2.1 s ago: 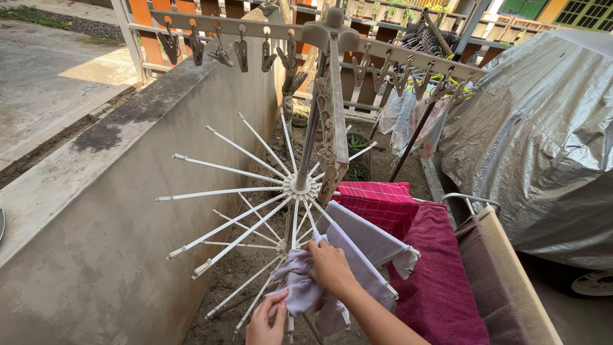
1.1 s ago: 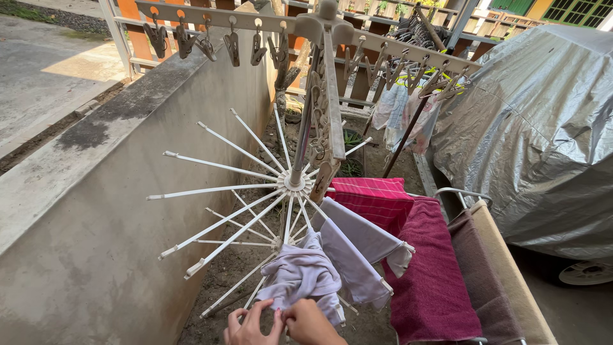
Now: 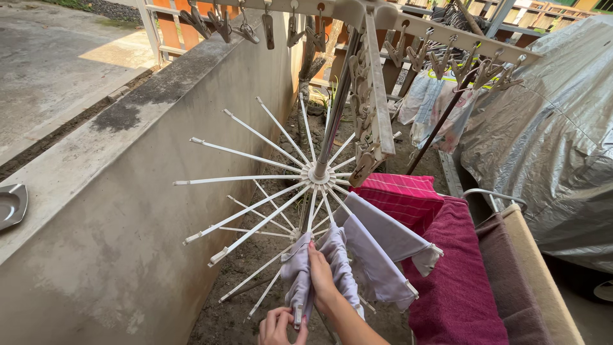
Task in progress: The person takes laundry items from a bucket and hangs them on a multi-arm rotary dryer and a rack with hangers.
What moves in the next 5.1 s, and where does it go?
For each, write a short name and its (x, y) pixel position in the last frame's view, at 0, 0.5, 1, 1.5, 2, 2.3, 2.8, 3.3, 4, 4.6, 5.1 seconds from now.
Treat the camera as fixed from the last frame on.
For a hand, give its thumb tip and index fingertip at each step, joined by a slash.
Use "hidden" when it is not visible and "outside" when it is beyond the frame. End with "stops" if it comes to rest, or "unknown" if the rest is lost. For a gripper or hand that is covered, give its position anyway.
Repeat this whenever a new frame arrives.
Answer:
lavender underwear: (299, 276) (302, 281) (304, 287) (304, 288) (293, 278) (310, 261) (359, 252) stops
white multi-arm rotary dryer: (318, 176) (318, 176) (318, 176) (318, 176) (318, 176) (318, 176) (332, 170) (353, 187) stops
left hand: (300, 326)/(292, 323) (303, 320)/(296, 319) (294, 313)/(289, 302) (286, 306)/(278, 299) (292, 308)/(290, 317) (289, 307)/(278, 308) (390, 285)/(378, 283) outside outside outside outside
right hand: (310, 248)/(305, 249) (322, 268)/(306, 269) (326, 293)/(311, 291) (322, 293)/(316, 292) (308, 250)/(304, 251) (315, 208)/(315, 199) (446, 254)/(438, 240) outside outside outside outside

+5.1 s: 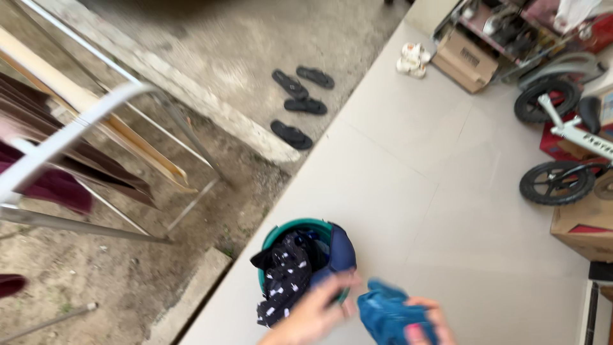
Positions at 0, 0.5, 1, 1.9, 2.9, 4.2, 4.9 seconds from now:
teal underwear: (395, 316) outside hidden hidden hidden hidden hidden
left hand: (346, 310)/(350, 286) outside unknown
right hand: (411, 323)/(411, 309) (161, 301)/(136, 281) unknown

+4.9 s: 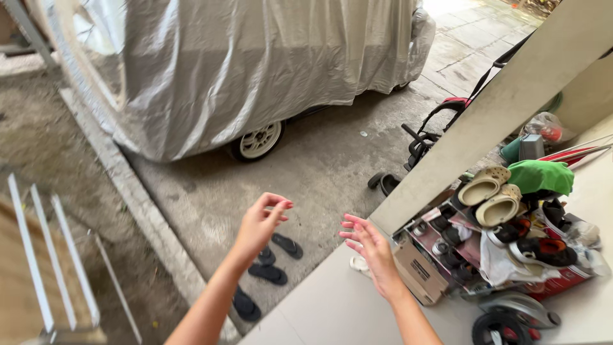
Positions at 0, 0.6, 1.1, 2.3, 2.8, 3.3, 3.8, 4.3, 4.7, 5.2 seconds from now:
green laundry bucket: outside outside outside outside outside outside outside outside (205, 278) (200, 263)
navy blue bra: hidden hidden hidden outside outside outside outside outside outside (202, 297)
left hand: (282, 205)/(286, 205) (340, 144)/(347, 143) (371, 144)/(375, 145) (466, 261)/(461, 266) (377, 344)/outside outside outside outside (231, 298)/(232, 320) (207, 279)/(201, 282)
right hand: (359, 227)/(347, 219) (375, 143)/(354, 139) (399, 146)/(378, 139) (467, 260)/(472, 259) outside outside outside outside (195, 254)/(192, 258) (199, 243)/(196, 246)

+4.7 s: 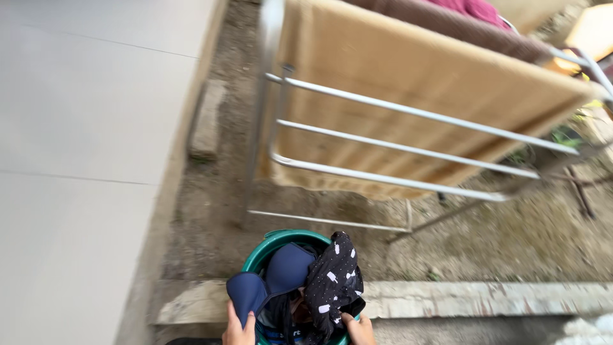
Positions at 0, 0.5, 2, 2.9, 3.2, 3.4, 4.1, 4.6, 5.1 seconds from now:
green laundry bucket: (297, 292) (320, 305) hidden hidden hidden hidden hidden hidden hidden
navy blue bra: (268, 283) (296, 281) outside outside outside outside outside outside outside
left hand: (251, 312)/(228, 294) (293, 293)/(297, 284) outside outside outside outside outside outside outside
right hand: (339, 309)/(337, 302) (350, 325)/(349, 321) unknown

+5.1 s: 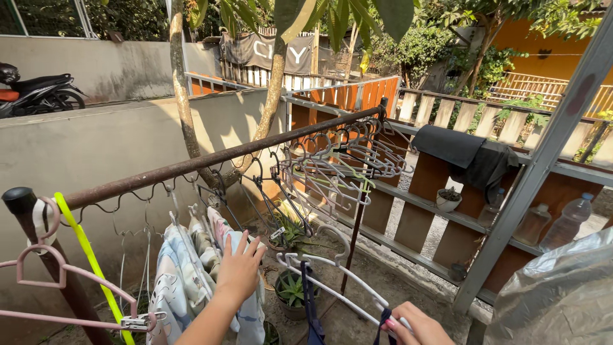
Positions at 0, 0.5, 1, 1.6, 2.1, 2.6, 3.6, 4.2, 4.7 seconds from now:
navy blue bra: (318, 326) (282, 291) (281, 290) (299, 262) stops
white plastic hanger: (333, 278) (269, 218) (248, 215) (293, 203) stops
left hand: (253, 271)/(263, 243) (242, 269)/(249, 257) (244, 285)/(250, 269) outside unknown
right hand: (391, 323)/(388, 326) (294, 261)/(294, 264) (265, 238)/(271, 237) outside outside outside outside outside (348, 325)/(332, 313)

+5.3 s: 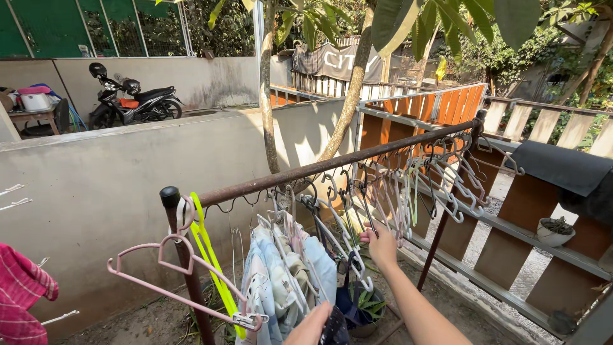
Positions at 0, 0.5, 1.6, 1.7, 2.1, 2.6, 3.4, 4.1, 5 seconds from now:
black patterned shorts: (333, 329) (312, 318) (345, 324) (338, 323) (290, 326) (361, 331) outside (370, 280) (380, 282)
black plastic hanger: (366, 206) (426, 263) (460, 236) (443, 229) (434, 233) (351, 249) (492, 290) (376, 219) (365, 226)
left hand: (330, 328)/(330, 318) (295, 309)/(300, 267) (402, 231)/(389, 227) (386, 224)/(375, 220) (372, 223)/(365, 222) (309, 261)/(297, 256) (366, 261)/(367, 251) (357, 283)/(359, 267) outside/(313, 336)
right hand: (369, 229)/(365, 224) (460, 306)/(454, 290) outside/(390, 330) outside/(396, 326) (339, 335)/(335, 309) (456, 271)/(455, 270) (574, 337)/(566, 334) (390, 242)/(396, 241) (403, 265)/(412, 249)

